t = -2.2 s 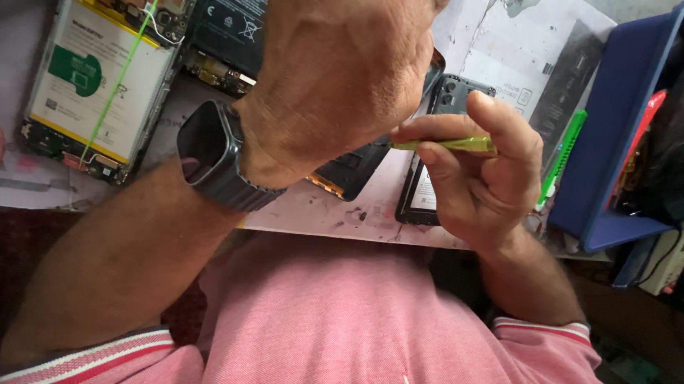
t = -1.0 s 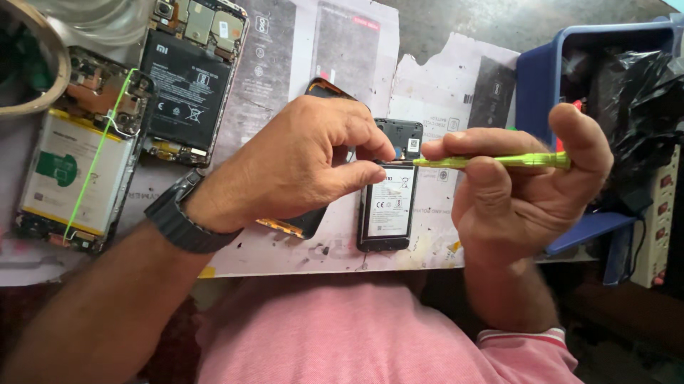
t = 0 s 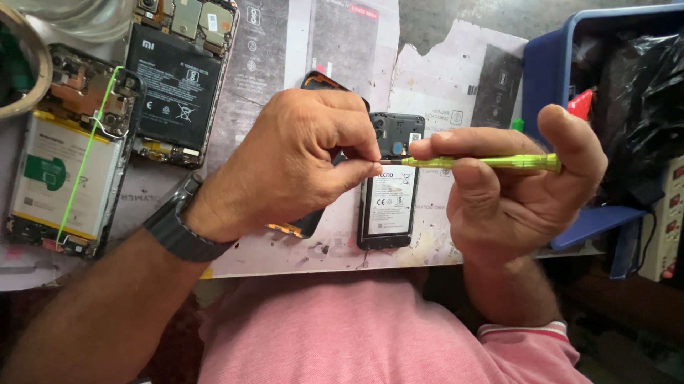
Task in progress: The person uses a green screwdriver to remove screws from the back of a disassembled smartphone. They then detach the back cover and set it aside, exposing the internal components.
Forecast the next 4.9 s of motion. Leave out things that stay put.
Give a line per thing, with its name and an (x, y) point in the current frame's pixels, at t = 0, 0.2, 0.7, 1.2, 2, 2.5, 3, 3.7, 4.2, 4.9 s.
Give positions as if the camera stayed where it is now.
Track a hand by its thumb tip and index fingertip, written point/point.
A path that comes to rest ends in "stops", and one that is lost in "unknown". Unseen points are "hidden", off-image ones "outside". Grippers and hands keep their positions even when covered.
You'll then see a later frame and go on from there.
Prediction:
green screwdriver: (476, 162) (473, 162) (472, 163) (478, 129) (452, 117) (450, 116) (428, 124) (437, 114) (437, 119) (447, 115)
left hand: (378, 171)/(370, 164) (378, 166)/(369, 161) (375, 169)/(369, 142) (358, 188)/(373, 135) (353, 152)/(356, 140) (356, 151)/(356, 141) (352, 181)/(358, 138) (354, 189)/(357, 151) (354, 186)/(360, 150) (354, 191)/(366, 148)
right hand: (466, 173)/(548, 117) (461, 172)/(540, 121) (467, 173)/(553, 118) (468, 137)/(537, 90) (440, 123)/(494, 77) (437, 119)/(491, 69) (421, 129)/(454, 81) (427, 118)/(458, 67) (422, 121)/(444, 77) (419, 119)/(459, 62)

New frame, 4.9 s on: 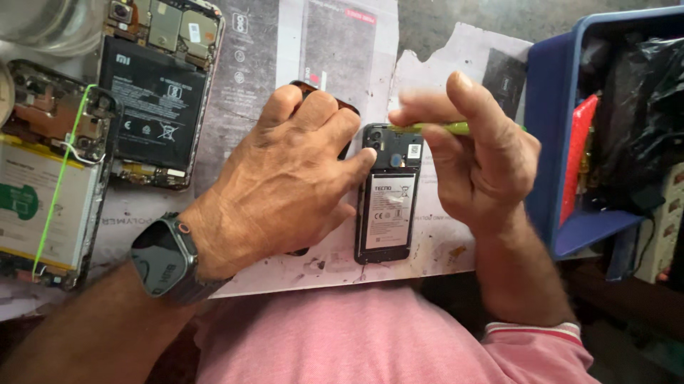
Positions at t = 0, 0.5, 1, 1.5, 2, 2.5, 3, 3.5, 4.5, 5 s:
green screwdriver: (445, 128) (439, 126) (437, 127) (441, 115) (438, 138) (441, 139) (438, 134) (444, 137) (436, 176) (402, 245)
left hand: (348, 201)/(360, 157) (347, 195)/(360, 156) (344, 198)/(360, 158) (342, 189)/(357, 162) (342, 139)/(358, 125) (342, 137)/(361, 116) (338, 136)/(359, 118) (343, 135)/(358, 122) (280, 185)/(274, 184) unknown
right hand: (415, 130)/(457, 75) (418, 133)/(454, 80) (414, 127)/(449, 80) (427, 118)/(480, 60) (418, 143)/(469, 92) (424, 143)/(478, 91) (419, 139)/(473, 87) (431, 141)/(489, 88) (440, 184)/(492, 131) (402, 245)/(428, 209)

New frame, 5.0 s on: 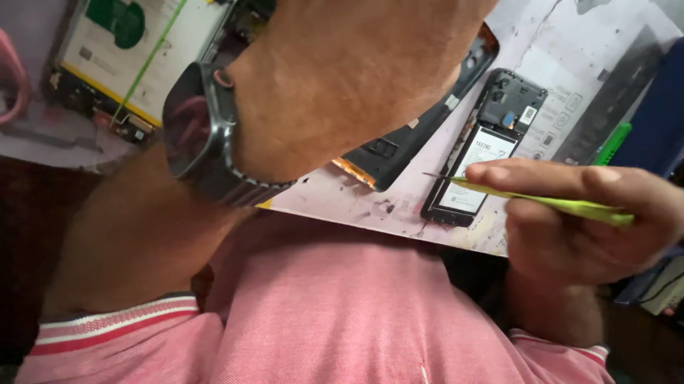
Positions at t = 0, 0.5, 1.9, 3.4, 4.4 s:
green screwdriver: (534, 199) (448, 180) (602, 148) (663, 141) (641, 170)
right hand: (525, 201)/(603, 162) (439, 186)/(481, 145) (599, 167)/outside (640, 154)/outside (638, 183)/outside

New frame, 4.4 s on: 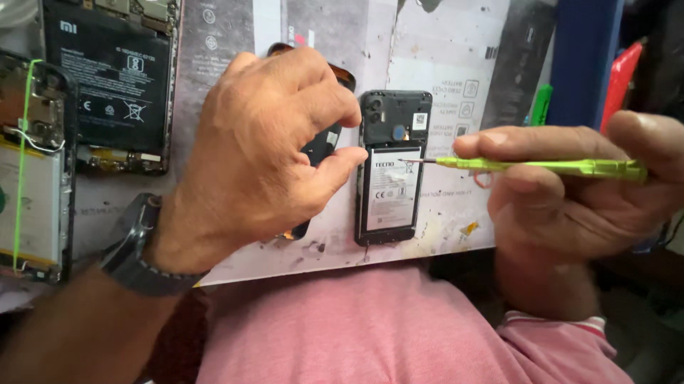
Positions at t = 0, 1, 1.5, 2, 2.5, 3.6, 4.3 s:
green screwdriver: (524, 166) (461, 154) (449, 151) (442, 148) (410, 151) (414, 149) (401, 144)
left hand: (359, 151)/(346, 128) (343, 175)/(332, 177) (348, 183)/(335, 181) (350, 185)/(337, 182) (350, 188)/(336, 185) (354, 182)/(345, 182) (354, 178)/(357, 172)
right hand: (526, 180)/(608, 109) (458, 167)/(519, 128) (446, 161)/(500, 115) (438, 159)/(490, 113) (413, 170)/(440, 117) (426, 162)/(438, 131) (414, 158)/(414, 126)

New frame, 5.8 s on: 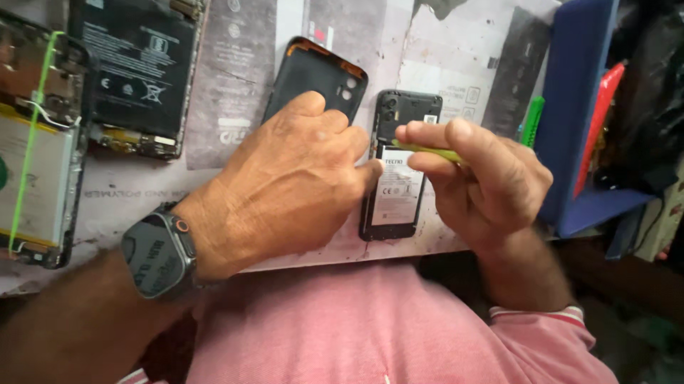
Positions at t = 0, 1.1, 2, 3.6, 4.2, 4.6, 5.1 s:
green screwdriver: (438, 153) (528, 139) (553, 137) (402, 138) (384, 122) (373, 102) (487, 129)
left hand: (351, 184)/(354, 177) (360, 179)/(350, 183) (321, 101)/(317, 81) unknown
right hand: (414, 160)/(453, 124) (523, 141)/(618, 82) (539, 139)/(600, 98) (390, 135)/(434, 89) (348, 131)/(391, 72) (336, 114)/(381, 52) (493, 141)/(582, 70)

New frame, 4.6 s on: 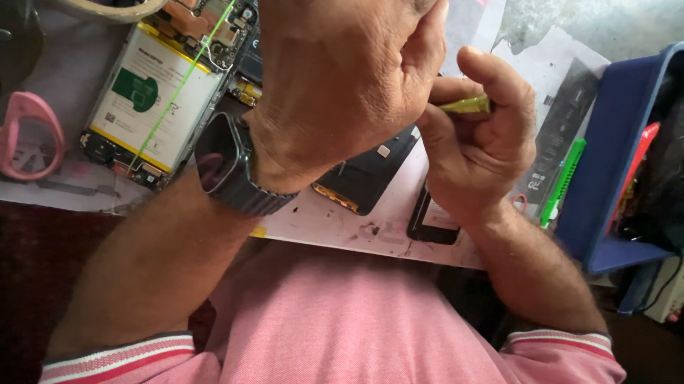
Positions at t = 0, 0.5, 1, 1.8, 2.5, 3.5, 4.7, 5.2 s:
green screwdriver: (460, 106) (561, 139) (581, 137) outside (641, 150) (637, 122) (637, 138) (637, 135)
left hand: (429, 5)/(434, 10) (426, 116)/(436, 94) (460, 131)/(460, 121) (586, 98)/(549, 98) (588, 111)/(562, 102) (553, 117)/(569, 104) (563, 120)/(561, 109) (552, 117)/(550, 107)
right hand: (422, 113)/(478, 65) (566, 148)/(654, 97) (590, 144)/(682, 90) outside (669, 140)/outside (667, 120)/outside (671, 146)/outside (662, 146)/outside

